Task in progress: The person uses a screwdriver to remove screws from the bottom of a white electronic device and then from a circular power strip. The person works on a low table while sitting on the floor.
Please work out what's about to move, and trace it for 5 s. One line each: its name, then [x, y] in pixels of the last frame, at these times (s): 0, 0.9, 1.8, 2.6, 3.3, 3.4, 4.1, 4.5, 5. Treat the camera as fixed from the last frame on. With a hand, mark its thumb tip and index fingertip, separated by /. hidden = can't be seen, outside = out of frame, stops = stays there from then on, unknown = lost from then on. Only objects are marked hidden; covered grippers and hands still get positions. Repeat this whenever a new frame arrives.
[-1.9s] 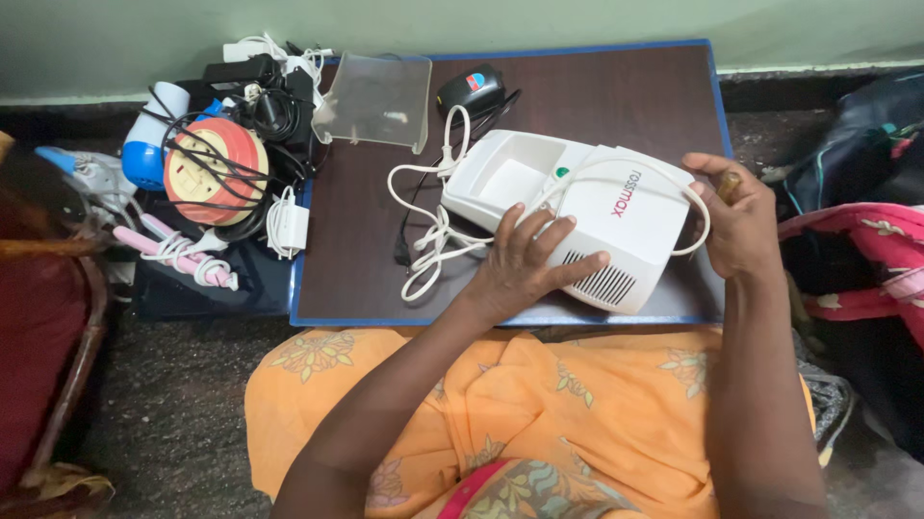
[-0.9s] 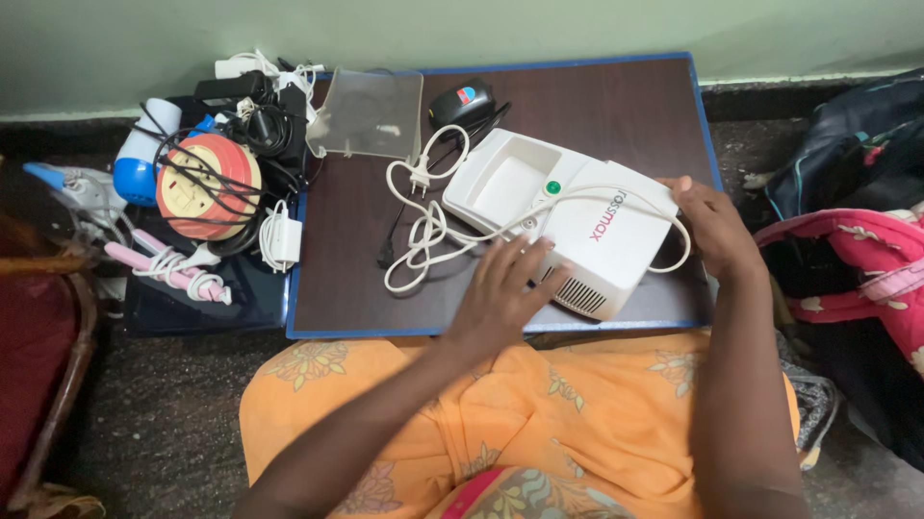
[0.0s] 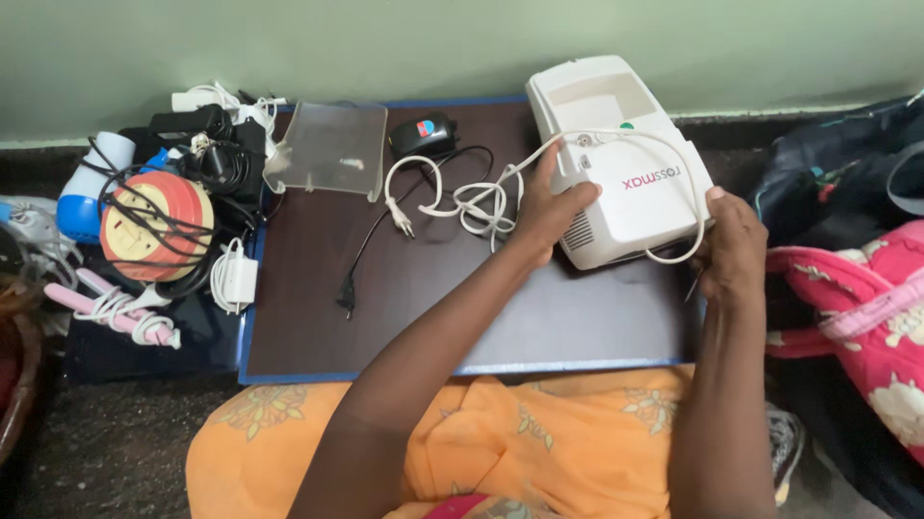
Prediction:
amber-handled screwdriver: [702, 262] [693, 221] [693, 223] [498, 245] [488, 272] [486, 276] [476, 302] [511, 271] [526, 262]
small black air pump with sticker: [423, 137] [432, 133] [498, 118] stops
round pink and cream power strip: [156, 226] [156, 226] [156, 226] [156, 226] [133, 209] [126, 206] [410, 225] [451, 249] [448, 260]
left hand: [595, 190]/[561, 139] [424, 145]/[411, 96] [471, 151]/[446, 147] [212, 196]/[201, 182] [106, 227]/[81, 220] [97, 227]/[69, 216] [351, 248]/[328, 210] [422, 248]/[402, 218] [424, 257]/[396, 205]
right hand: [713, 190]/[700, 193] [644, 220]/[702, 173] [646, 223]/[695, 191] [458, 250]/[462, 229] [134, 204]/[168, 215] [126, 196]/[160, 198] [454, 241]/[449, 243] [484, 264]/[490, 262] [454, 282]/[484, 229]

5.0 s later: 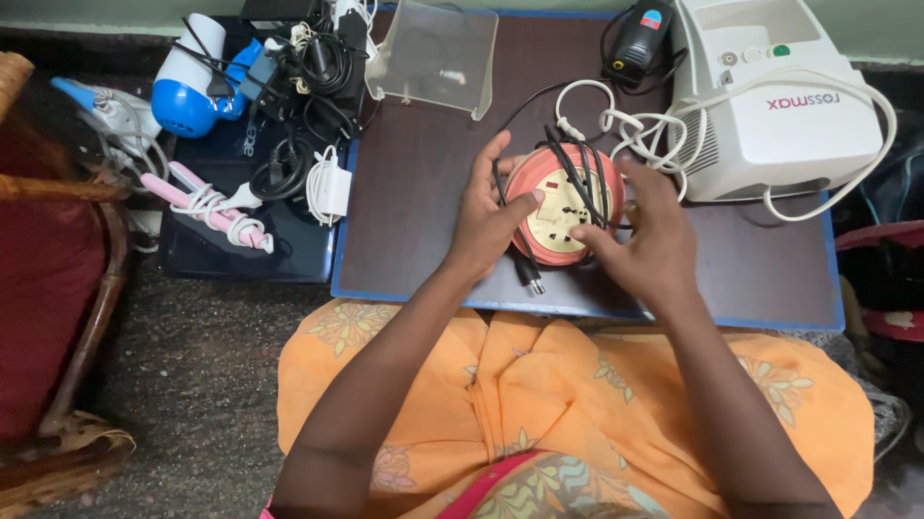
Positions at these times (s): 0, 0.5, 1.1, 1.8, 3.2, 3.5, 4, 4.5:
amber-handled screwdriver: [656, 214] [680, 203] [646, 222] [634, 254] hidden hidden [614, 277] [785, 208]
round pink and cream power strip: [564, 203] [553, 212] [567, 200] [579, 188] [469, 154] [546, 202] [578, 172] [553, 169]
left hand: [538, 198]/[509, 135] [529, 195]/[504, 129] [524, 177]/[496, 121] [533, 192]/[534, 151] [392, 146]/[440, 121] [481, 165]/[499, 136] [544, 195]/[540, 153] [526, 186]/[525, 154]
right hand: [580, 228]/[623, 169] [646, 194]/[657, 185] [610, 208]/[629, 181] [670, 166]/[638, 168] [597, 209]/[605, 169] [586, 236]/[594, 197] [615, 192]/[600, 198] [828, 192]/[813, 173]

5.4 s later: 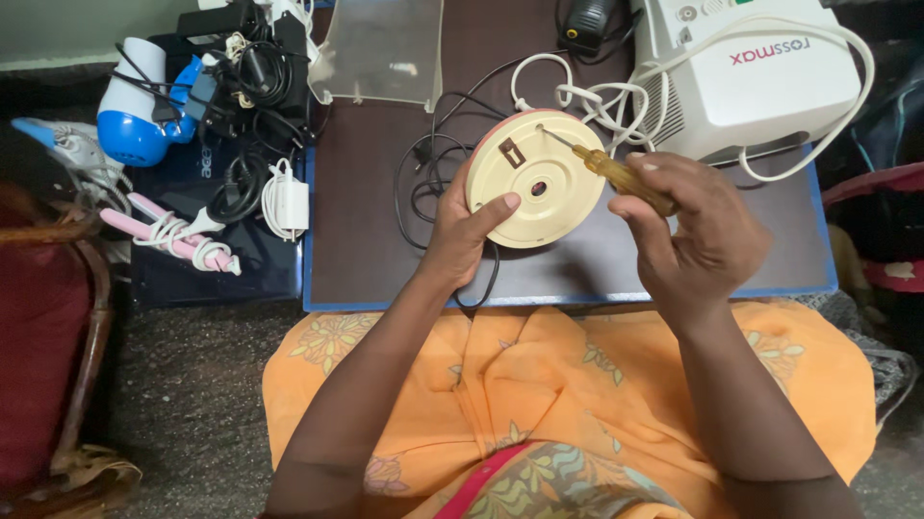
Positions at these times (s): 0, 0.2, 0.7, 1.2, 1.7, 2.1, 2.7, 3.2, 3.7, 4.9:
amber-handled screwdriver: [606, 166] [606, 164] [605, 165] [599, 159] [567, 127] [585, 120] [638, 125] [605, 129] [597, 130] [585, 139]
right hand: [608, 193]/[650, 168] [607, 191]/[649, 166] [595, 191]/[633, 162] [606, 176]/[635, 138] [564, 154]/[583, 106] [615, 128]/[620, 94] [686, 119]/[709, 86] [639, 130]/[656, 108] [623, 135]/[635, 116] [603, 163]/[615, 140]

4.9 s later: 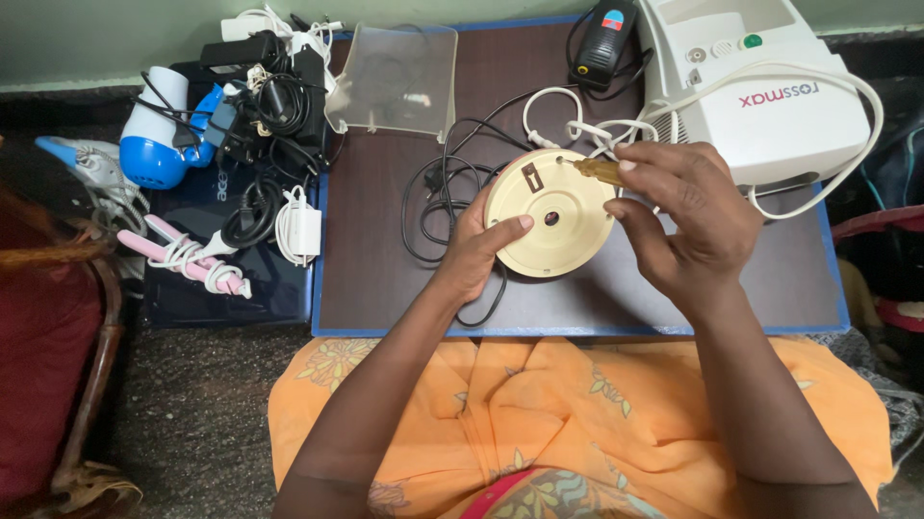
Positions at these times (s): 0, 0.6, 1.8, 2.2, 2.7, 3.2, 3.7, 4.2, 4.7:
amber-handled screwdriver: [599, 170] [612, 168] [609, 175] [601, 176] [609, 175] [611, 172] [608, 179] [673, 164] [656, 168]
round pink and cream power strip: [550, 212] [552, 213] [552, 215] [550, 214] [551, 214] [551, 215] [552, 213] [531, 188] [529, 188]
left hand: [528, 222]/[525, 176] [532, 225]/[530, 178] [532, 225]/[530, 179] [530, 224]/[528, 178] [532, 225]/[530, 180] [531, 224]/[529, 178] [529, 218]/[528, 179] [474, 180]/[503, 163] [472, 179]/[505, 166]
right hand: [616, 193]/[629, 173] [635, 174]/[645, 153] [610, 186]/[642, 177] [617, 192]/[614, 151] [622, 185]/[625, 153] [656, 175]/[636, 145] [640, 184]/[642, 148] [697, 171]/[736, 132] [663, 165]/[695, 142]

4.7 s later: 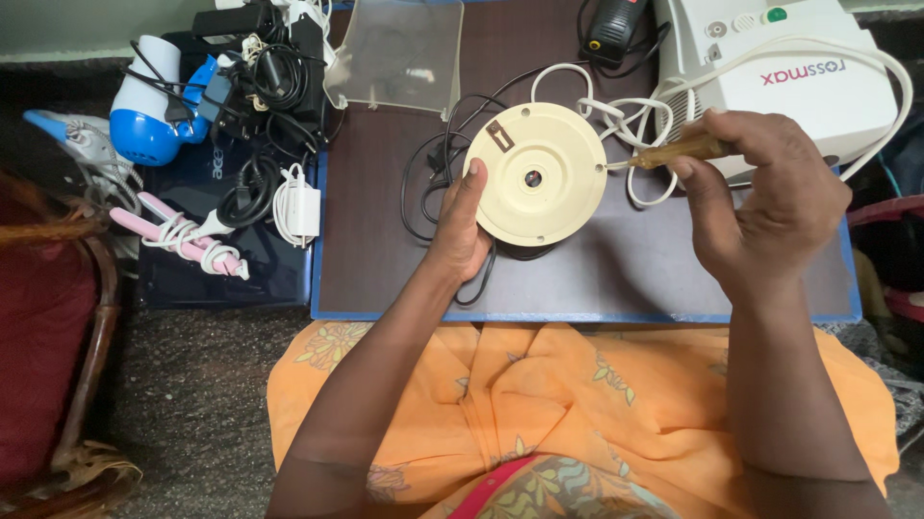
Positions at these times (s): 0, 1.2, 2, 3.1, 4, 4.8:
amber-handled screwdriver: [668, 153] [660, 154] [630, 172] [638, 160] [644, 162] [627, 166]
right hand: [675, 150]/[712, 125] [661, 147]/[707, 130] [610, 187]/[641, 153] [651, 164]/[676, 143] [646, 168]/[684, 155] [654, 165]/[653, 164]

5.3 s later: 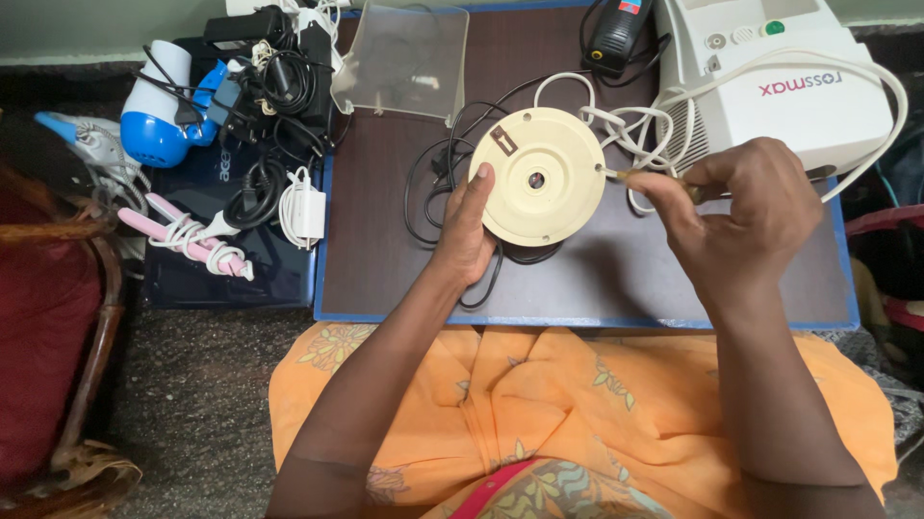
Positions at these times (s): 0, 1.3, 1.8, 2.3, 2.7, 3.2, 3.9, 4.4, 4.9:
amber-handled screwdriver: [635, 177] [599, 254] [593, 257] [591, 256] [582, 256] [571, 258] [574, 258] [556, 251] [558, 251]
left hand: [484, 169]/[509, 155] [509, 183]/[495, 137] stops
right hand: [635, 183]/[705, 189] [607, 264]/[616, 250] [598, 269]/[607, 255] [596, 268]/[606, 256] [580, 265]/[595, 253] [563, 268]/[582, 261] [571, 266]/[582, 255] [560, 267]/[560, 255] [565, 263]/[569, 252]

